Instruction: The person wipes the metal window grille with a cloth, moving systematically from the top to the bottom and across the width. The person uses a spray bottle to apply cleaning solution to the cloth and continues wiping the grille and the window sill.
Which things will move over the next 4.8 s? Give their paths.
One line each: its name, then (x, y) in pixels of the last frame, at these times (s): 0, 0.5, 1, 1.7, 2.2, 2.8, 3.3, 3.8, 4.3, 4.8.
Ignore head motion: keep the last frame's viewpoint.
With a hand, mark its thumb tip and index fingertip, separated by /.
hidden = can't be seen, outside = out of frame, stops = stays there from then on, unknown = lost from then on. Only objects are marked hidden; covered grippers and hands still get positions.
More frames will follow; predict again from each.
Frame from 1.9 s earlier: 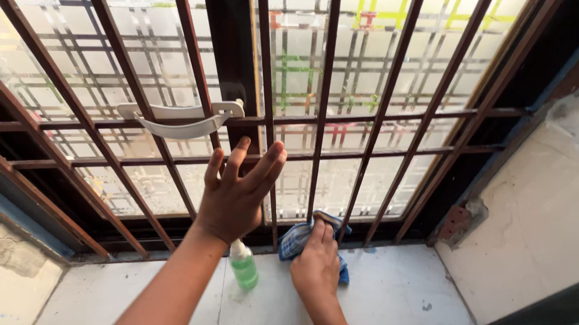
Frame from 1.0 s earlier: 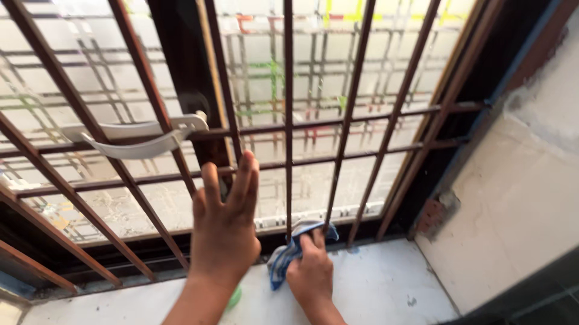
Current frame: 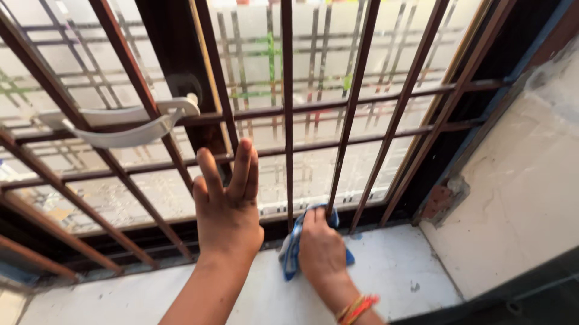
blue and white checked cloth: (306, 240) (309, 248) (301, 239) (297, 238) (300, 240) (361, 227) (346, 238) (369, 226) (342, 233) (362, 223)
left hand: (239, 204)/(249, 149) (237, 205)/(246, 155) (236, 205)/(236, 151) (235, 203)/(242, 152) (264, 199)/(241, 148) (238, 183)/(240, 154) (233, 183)/(235, 155) (235, 183)/(238, 152) (234, 187)/(233, 157) (231, 188)/(237, 155)
right hand: (309, 235)/(312, 218) (301, 241)/(298, 227) (299, 238)/(305, 225) (295, 239)/(295, 230) (309, 238)/(316, 226) (358, 228)/(366, 212) (349, 237)/(337, 219) (367, 226)/(367, 217) (345, 237)/(331, 218) (365, 233)/(365, 221)

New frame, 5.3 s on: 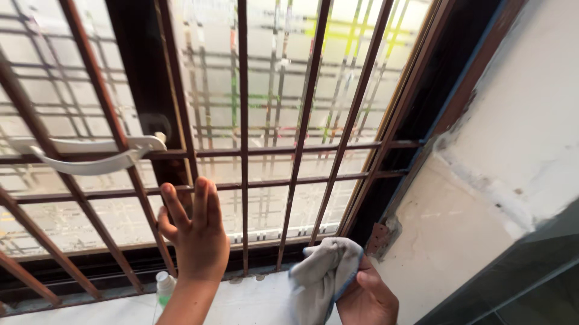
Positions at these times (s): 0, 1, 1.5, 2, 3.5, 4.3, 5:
blue and white checked cloth: (324, 278) outside outside outside (276, 134) (395, 1) outside
left hand: (199, 219)/(209, 182) (219, 294)/(234, 305) (164, 295)/(201, 299) outside/(236, 315) outside outside unknown
right hand: (364, 276)/(334, 243) (310, 300)/(286, 323) (288, 282)/(270, 301) (317, 284)/(293, 299) (288, 226)/(269, 204) outside outside

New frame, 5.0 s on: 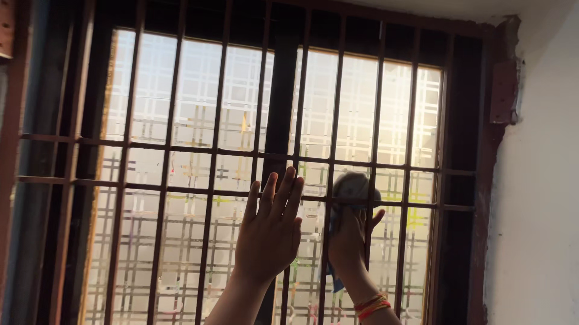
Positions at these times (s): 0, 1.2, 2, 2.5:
blue and white checked cloth: (350, 208) (340, 210) (384, 247) (409, 177)
left hand: (297, 218)/(297, 178) (296, 221)/(286, 187) (294, 222)/(283, 184) (336, 200)/(327, 159)
right hand: (329, 217)/(334, 203) (332, 235)/(338, 210) (392, 238)/(396, 213) (375, 188)/(384, 165)

